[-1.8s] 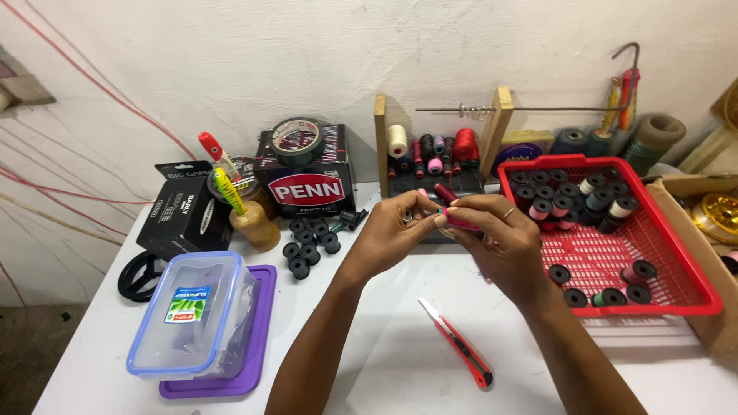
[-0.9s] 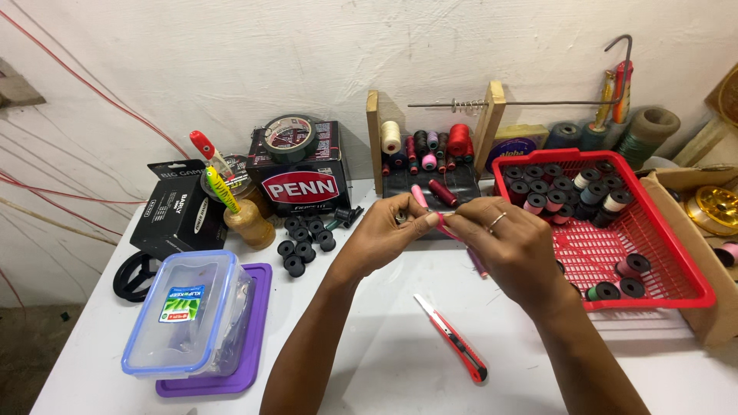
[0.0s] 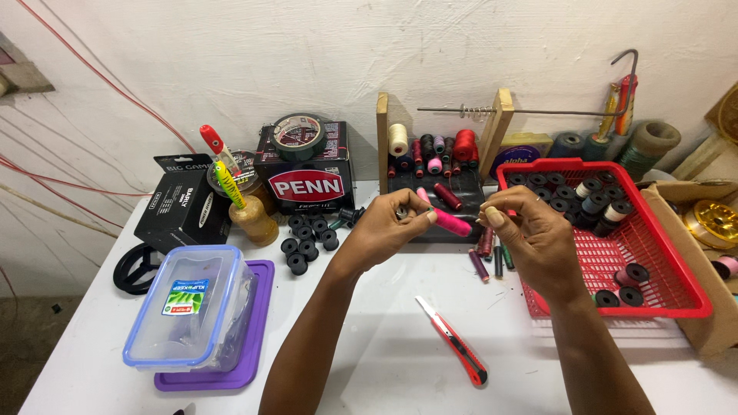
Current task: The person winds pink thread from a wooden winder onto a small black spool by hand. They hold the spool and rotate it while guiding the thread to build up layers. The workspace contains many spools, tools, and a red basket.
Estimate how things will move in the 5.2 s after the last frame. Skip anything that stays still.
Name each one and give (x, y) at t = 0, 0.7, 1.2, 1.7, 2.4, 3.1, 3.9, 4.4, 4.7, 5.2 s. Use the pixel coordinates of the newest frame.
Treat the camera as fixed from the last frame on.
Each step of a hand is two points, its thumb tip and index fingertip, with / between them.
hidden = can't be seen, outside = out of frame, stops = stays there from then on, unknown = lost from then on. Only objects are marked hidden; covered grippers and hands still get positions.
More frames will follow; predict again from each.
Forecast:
bright pink thread spool: (452, 224) (450, 198) (411, 147) (402, 122) (406, 114) (442, 113) stops
small metal coil spring: (401, 212) (397, 202) (409, 197) hidden hidden hidden hidden hidden hidden hidden
left hand: (434, 219)/(433, 215) (431, 203)/(428, 188) (397, 152)/(400, 161) (384, 133)/(395, 138) (386, 118)/(393, 124) (424, 110)/(425, 124) (409, 127)/(417, 117) (404, 101)/(406, 94) (406, 94)/(410, 90) (428, 105)/(417, 91)
right hand: (494, 211)/(482, 208) (467, 211)/(467, 191) (488, 168)/(488, 148) (620, 130)/(623, 131) (631, 105)/(635, 109) (611, 98)/(615, 96) (615, 104)/(620, 101) (614, 103)/(619, 97) (614, 101)/(618, 98) (616, 95)/(617, 90)

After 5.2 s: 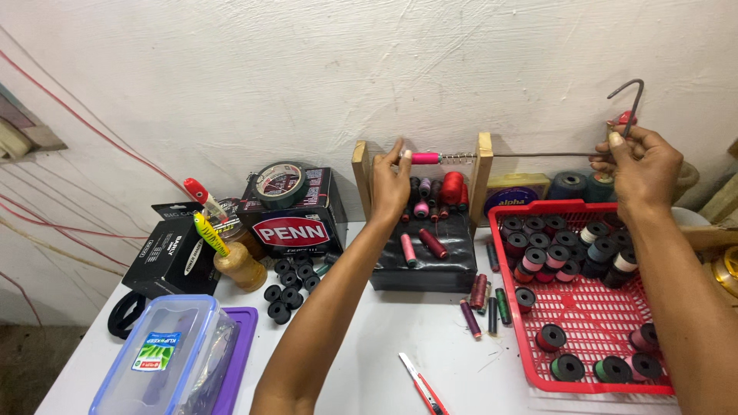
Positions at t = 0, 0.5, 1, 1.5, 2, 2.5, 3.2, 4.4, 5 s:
metal crank rod: (535, 154) (534, 154) (537, 155) (534, 154) (523, 156) (523, 154) (521, 152) (516, 154) (505, 153)
left hand: (407, 152)/(399, 137) (375, 181)/(391, 144) (378, 171)/(389, 168) (397, 169)/(396, 155) (394, 170)/(401, 159) stops
right hand: (611, 134)/(613, 128) (614, 135)/(619, 132) (616, 135)/(620, 131) (609, 133)/(610, 127) (587, 135)/(591, 130) (585, 132)/(588, 128) (581, 131)/(582, 125) (573, 136)/(573, 134) (562, 139)/(553, 140)

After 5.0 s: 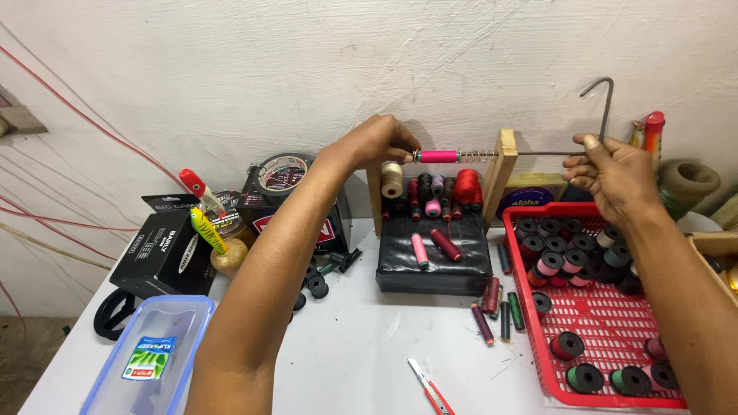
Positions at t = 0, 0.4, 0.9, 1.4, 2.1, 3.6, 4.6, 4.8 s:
small black plastic spool: hidden hidden hidden hidden (315, 289) (430, 350) (423, 343) (425, 338)
left hand: (406, 161)/(418, 152) (411, 164)/(420, 153) (419, 158)/(425, 140) (316, 180)/(317, 167) (307, 287)/(318, 277) (427, 357)/(427, 336) (413, 341)/(421, 329) (414, 337)/(420, 325)
right hand: (586, 139)/(575, 140) (562, 153)/(556, 143) (582, 182)/(584, 146) (594, 200)/(594, 189) outside/(544, 368) (442, 345)/(432, 336) (452, 175)/(427, 131) (448, 178)/(424, 128)

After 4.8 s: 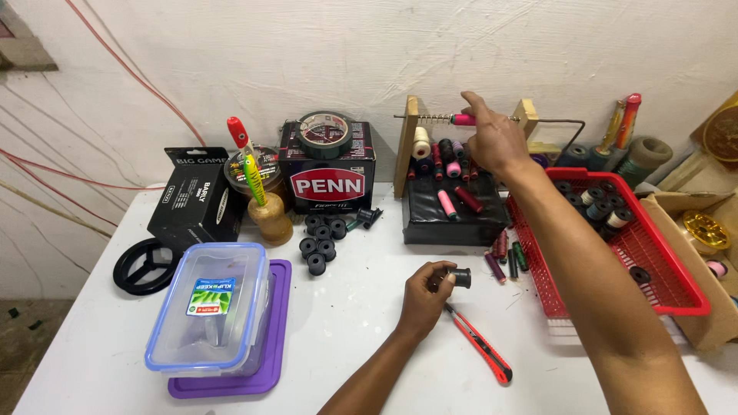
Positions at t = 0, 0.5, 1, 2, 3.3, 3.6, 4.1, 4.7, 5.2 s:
small black plastic spool: (460, 278) (463, 279) (464, 281) (463, 266) (500, 291) (498, 294) (505, 299) (497, 284) (499, 287)
left hand: (452, 276)/(454, 268) (456, 278)/(458, 271) (456, 280)/(461, 271) (455, 271)/(454, 255) (497, 294)/(491, 277) (495, 290)/(492, 284) (487, 288)/(503, 303) (493, 291)/(484, 267) (500, 301)/(488, 271)
right hand: (482, 141)/(465, 95) (473, 138)/(469, 121) (471, 129)/(480, 130) (473, 256)/(479, 252) (499, 312)/(502, 309) (499, 312)/(503, 309) (502, 311)/(514, 312) (505, 293)/(512, 302) (513, 288)/(513, 289)

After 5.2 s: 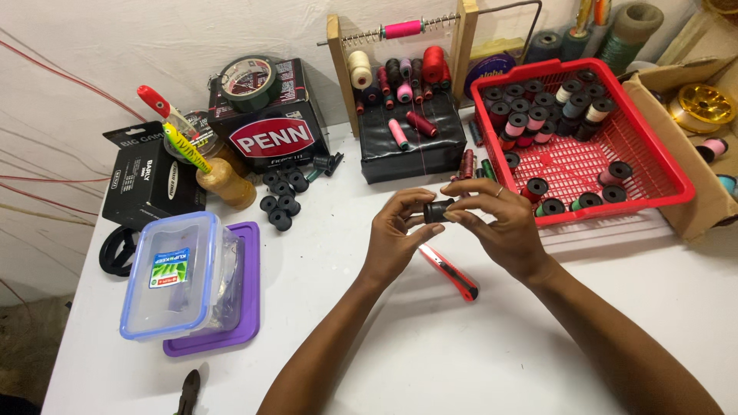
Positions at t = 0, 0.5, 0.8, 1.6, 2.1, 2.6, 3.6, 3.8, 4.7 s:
left hand: (444, 226)/(431, 197) (450, 230)/(437, 204) (449, 231)/(434, 208) (439, 226)/(412, 199) (441, 225)/(415, 197) (445, 230)/(422, 205) (442, 225)/(429, 225) (441, 227)/(427, 230) (447, 231)/(426, 232)
right hand: (449, 211)/(448, 212) (446, 209)/(446, 209) (444, 203)/(444, 206) (446, 216)/(443, 191) (434, 239)/(439, 201) (441, 209)/(443, 201) (472, 185)/(451, 204) (470, 186)/(446, 201) (460, 195)/(447, 195)

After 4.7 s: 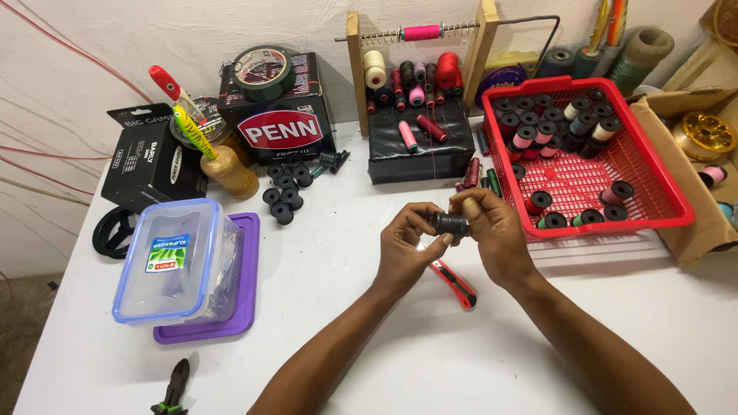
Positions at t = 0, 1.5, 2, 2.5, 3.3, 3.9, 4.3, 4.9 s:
small black plastic spool: (450, 224) (441, 220) (454, 232) (459, 240) (447, 228) (440, 219) (438, 221) (438, 227)
left hand: (453, 236)/(432, 236) (447, 232)/(414, 202) (457, 244)/(427, 200) (465, 252)/(435, 200) (452, 240)/(430, 214) (436, 226)/(426, 202) (427, 229)/(418, 203) (436, 231)/(424, 218)
right hand: (468, 201)/(455, 200) (487, 183)/(447, 184) (487, 204)/(431, 230) (498, 215)/(447, 244) (461, 182)/(437, 196) (459, 201)/(440, 194) (445, 235)/(437, 203) (448, 219)/(443, 200)

